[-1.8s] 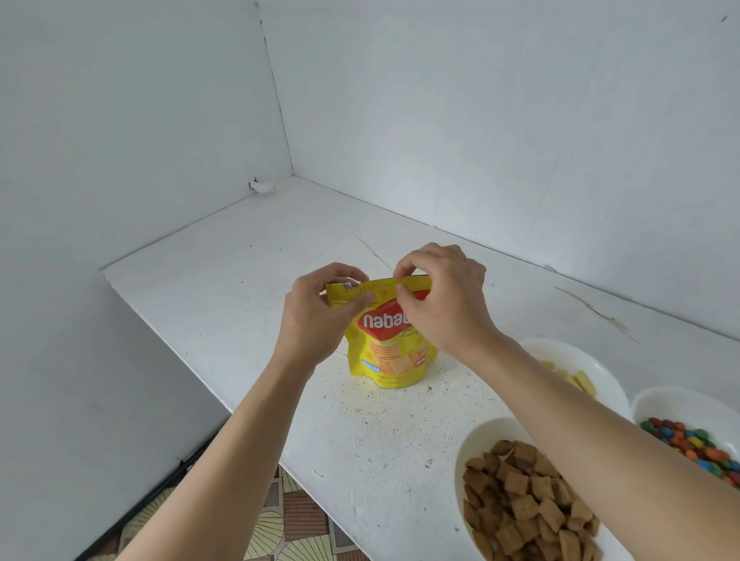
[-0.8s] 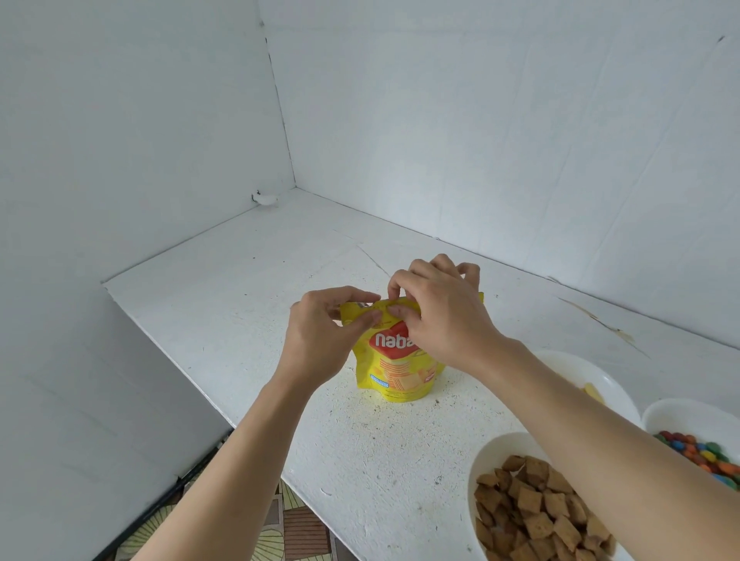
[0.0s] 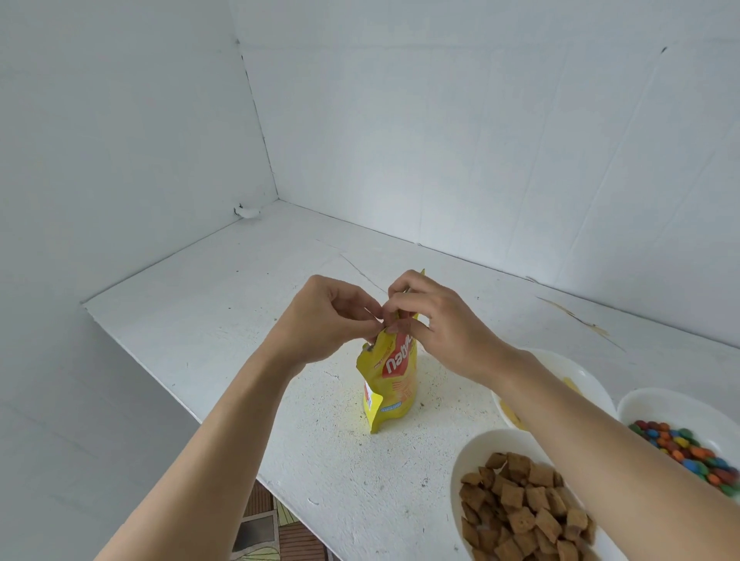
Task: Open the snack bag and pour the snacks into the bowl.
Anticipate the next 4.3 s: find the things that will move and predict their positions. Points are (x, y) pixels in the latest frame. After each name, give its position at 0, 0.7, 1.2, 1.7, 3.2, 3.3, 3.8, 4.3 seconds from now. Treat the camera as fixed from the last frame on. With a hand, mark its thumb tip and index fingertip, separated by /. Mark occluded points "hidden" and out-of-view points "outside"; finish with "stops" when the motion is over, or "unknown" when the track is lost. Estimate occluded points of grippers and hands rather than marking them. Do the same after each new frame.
left hand: (374, 330)/(381, 321) (372, 334)/(386, 331) (369, 349)/(382, 343) (367, 344)/(377, 336) (341, 305)/(371, 302) (352, 307)/(377, 302) (345, 305)/(388, 302) (363, 301)/(389, 300)
right hand: (401, 320)/(386, 323) (400, 321)/(384, 325) (389, 335)/(383, 341) (386, 339)/(379, 336) (403, 350)/(424, 351) (401, 350)/(419, 349) (403, 347)/(408, 339) (400, 357)/(412, 342)

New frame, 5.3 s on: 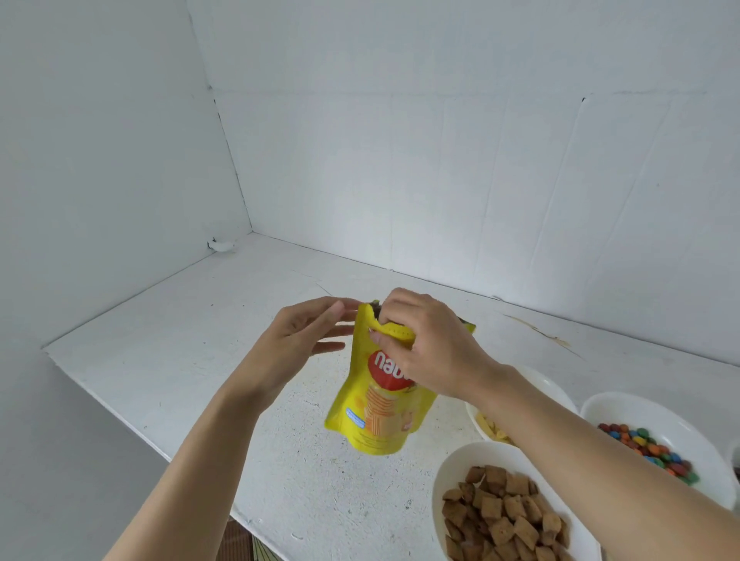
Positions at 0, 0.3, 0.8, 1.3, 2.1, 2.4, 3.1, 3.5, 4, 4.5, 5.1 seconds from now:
yellow Nabati snack bag: (386, 384) (392, 347) (417, 321) (452, 330) (645, 385) outside outside outside outside outside outside
left hand: (338, 305)/(361, 307) (355, 338)/(363, 306) (359, 334)/(366, 307) (403, 307)/(404, 299) (555, 336)/(564, 324) (694, 400)/(712, 387) outside outside outside outside outside
right hand: (371, 332)/(382, 331) (401, 274)/(413, 281) (465, 245)/(474, 264) (516, 256)/(514, 271) (727, 325)/(720, 304) outside outside outside outside outside outside

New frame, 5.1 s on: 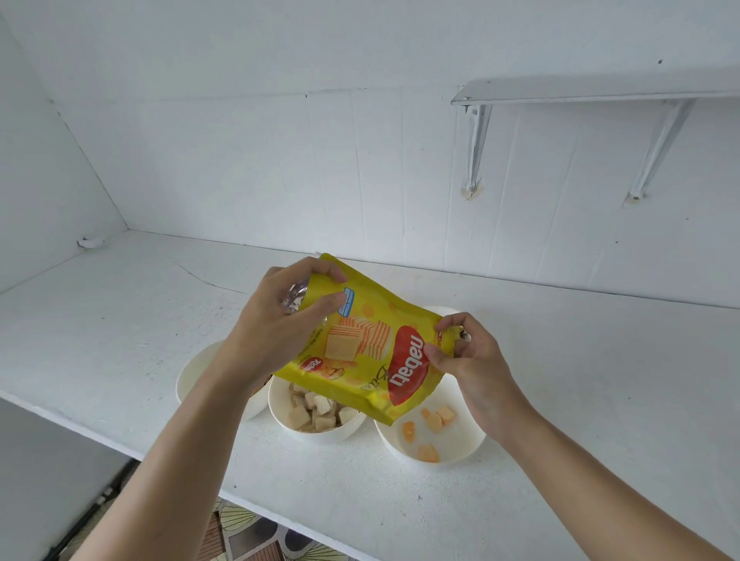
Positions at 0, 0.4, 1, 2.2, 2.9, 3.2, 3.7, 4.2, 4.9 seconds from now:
yellow Nabati snack bag: (368, 340) (358, 309) (356, 285) (389, 324) (390, 331) (389, 317) (382, 332) (373, 316) (332, 302)
left hand: (343, 287)/(345, 273) (336, 248)/(336, 234) (330, 227)/(337, 198) (370, 289)/(387, 244) (373, 320)/(376, 278) (361, 311)/(369, 274) (362, 293)/(368, 269) (317, 268)/(332, 263) (295, 340)/(290, 314)
right hand: (421, 349)/(435, 333) (419, 320)/(433, 306) (424, 296)/(438, 285) (445, 337)/(458, 327) (434, 335)/(453, 328) (426, 340)/(454, 324) (425, 334)/(452, 332) (417, 335)/(428, 300) (393, 283)/(393, 271)

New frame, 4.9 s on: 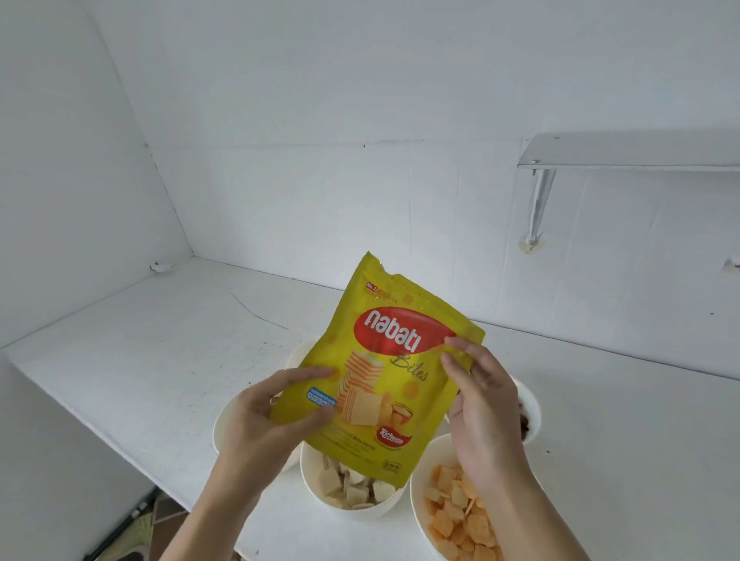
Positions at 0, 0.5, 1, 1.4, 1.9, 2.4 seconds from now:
yellow Nabati snack bag: (376, 370) (171, 425) outside outside outside outside
left hand: (333, 408)/(331, 379) (135, 392)/(130, 348) outside outside outside outside
right hand: (443, 356)/(444, 341) (241, 358)/(233, 345) outside (21, 531)/outside outside outside

